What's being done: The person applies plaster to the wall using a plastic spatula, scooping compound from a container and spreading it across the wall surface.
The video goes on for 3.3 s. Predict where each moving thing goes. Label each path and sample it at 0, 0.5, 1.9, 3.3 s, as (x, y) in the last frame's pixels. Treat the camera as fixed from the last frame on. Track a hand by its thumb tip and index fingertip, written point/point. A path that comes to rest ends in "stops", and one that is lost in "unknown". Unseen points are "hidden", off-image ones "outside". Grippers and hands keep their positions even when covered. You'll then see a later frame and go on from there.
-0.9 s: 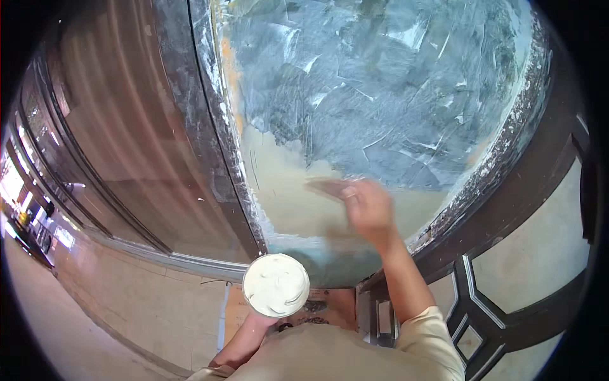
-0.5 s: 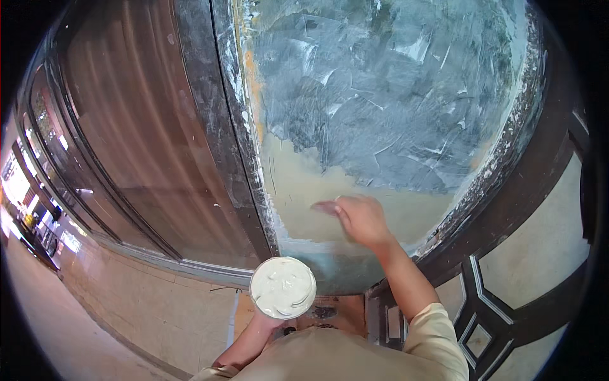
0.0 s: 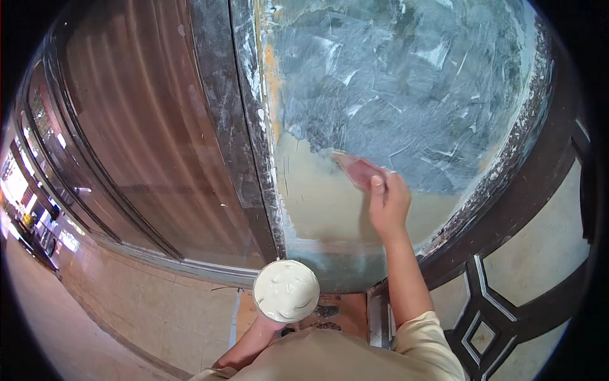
round container of white plaster: (286, 291) (278, 288) (280, 276) (309, 290)
red plastic spatula: (361, 171) (299, 207) (314, 261) (378, 270)
left hand: (268, 284)/(286, 272) (269, 282)/(283, 270) (276, 268)/(288, 256) (291, 279)/(314, 271)
right hand: (373, 178)/(376, 171) (311, 203)/(312, 199) (319, 246)/(323, 243) (391, 271)/(393, 265)

